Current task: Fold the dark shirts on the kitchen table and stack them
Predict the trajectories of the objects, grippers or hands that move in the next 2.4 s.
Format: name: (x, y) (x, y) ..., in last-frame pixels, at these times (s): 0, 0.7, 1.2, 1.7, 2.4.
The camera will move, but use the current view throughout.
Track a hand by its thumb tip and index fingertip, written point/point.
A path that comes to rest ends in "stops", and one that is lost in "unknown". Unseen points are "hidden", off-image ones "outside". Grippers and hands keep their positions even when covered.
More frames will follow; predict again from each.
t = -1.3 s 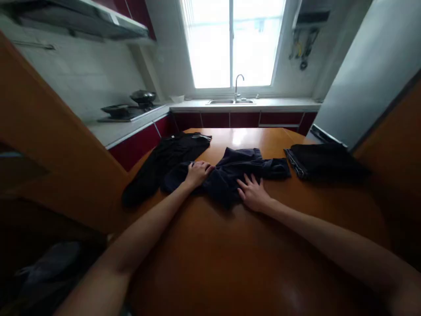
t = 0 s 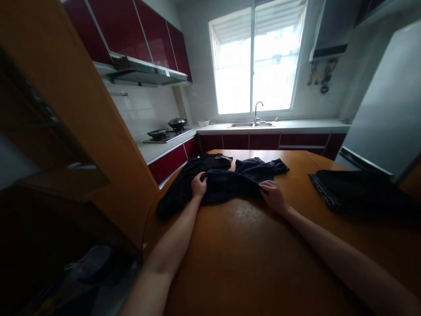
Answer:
navy button-up shirt: (238, 183) (265, 202) (262, 204) (257, 202) (259, 203)
left hand: (207, 177)/(206, 172) (245, 249)/(265, 254) (235, 208)/(233, 203) (206, 194)/(205, 194) (239, 228)/(243, 222)
right hand: (259, 189)/(255, 190) (308, 206)/(302, 209) (287, 204)/(281, 198) (324, 191)/(323, 190) (289, 239)/(283, 232)

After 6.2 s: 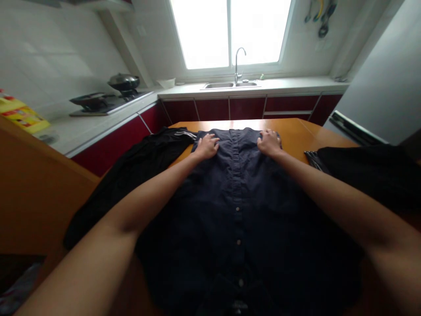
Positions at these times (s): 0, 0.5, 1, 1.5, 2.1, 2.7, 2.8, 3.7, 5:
navy button-up shirt: (237, 200) (237, 199) (240, 212) (241, 223) outside (248, 245) (247, 235) (245, 233) (251, 242)
left hand: (219, 144)/(220, 139) (211, 159)/(210, 151) (169, 315)/(203, 284) (171, 313)/(203, 304) outside (191, 215)/(192, 196) (191, 215)/(192, 196) (189, 214)/(186, 194) unknown
right hand: (258, 139)/(258, 134) (267, 154)/(269, 148) (320, 302)/(300, 277) (341, 312)/(327, 313) outside (201, 197)/(193, 233) (208, 164)/(200, 186) unknown

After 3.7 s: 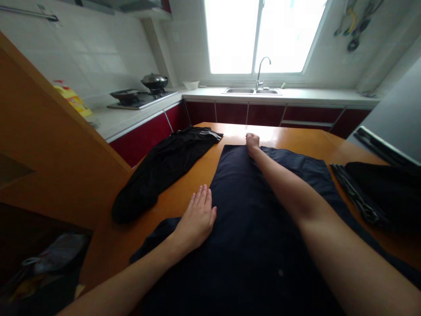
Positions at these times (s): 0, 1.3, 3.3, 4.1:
navy button-up shirt: (268, 233) (283, 239) (277, 230) (271, 231)

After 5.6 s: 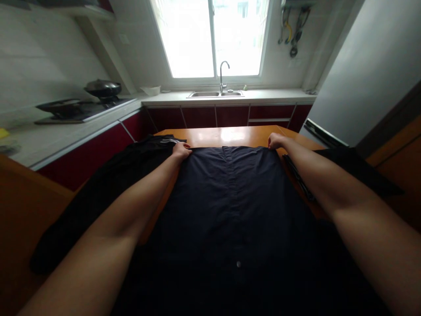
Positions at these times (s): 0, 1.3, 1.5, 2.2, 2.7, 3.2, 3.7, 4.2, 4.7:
navy button-up shirt: (236, 228) (235, 222) (235, 223) (237, 243) (246, 292) (247, 280) (250, 307) (243, 268) (240, 252)
left hand: (193, 150)/(190, 148) (208, 154)/(207, 147) (226, 175)/(229, 163) (231, 259)/(234, 226) outside outside outside outside (215, 261)/(211, 226)
right hand: (267, 147)/(269, 145) (247, 148)/(249, 143) (231, 171)/(227, 160) (241, 256)/(231, 228) outside outside outside outside (222, 247)/(220, 216)

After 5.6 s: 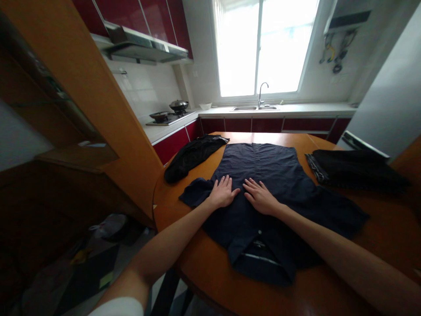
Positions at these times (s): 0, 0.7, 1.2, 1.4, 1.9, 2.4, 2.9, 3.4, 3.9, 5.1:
left hand: (240, 190)/(233, 179) (220, 175)/(218, 172) (220, 168)/(218, 169) (220, 171)/(218, 165) (221, 175)/(223, 170) (247, 189)/(244, 177) (228, 176)/(228, 171) (199, 186)/(198, 181) (194, 196)/(193, 186) (212, 174)/(214, 171)

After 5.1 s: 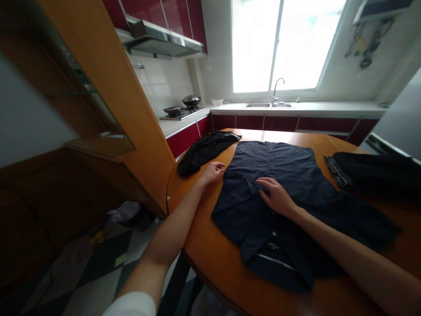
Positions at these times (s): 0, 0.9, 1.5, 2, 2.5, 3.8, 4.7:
left hand: (224, 170)/(226, 167) (229, 168)/(235, 166) (233, 182)/(223, 174) (243, 203)/(243, 187) (226, 172)/(229, 166) (232, 187)/(230, 176) (252, 182)/(250, 173)
right hand: (261, 190)/(254, 182) (257, 196)/(249, 193) (257, 196)/(248, 192) (255, 196)/(248, 188) stops

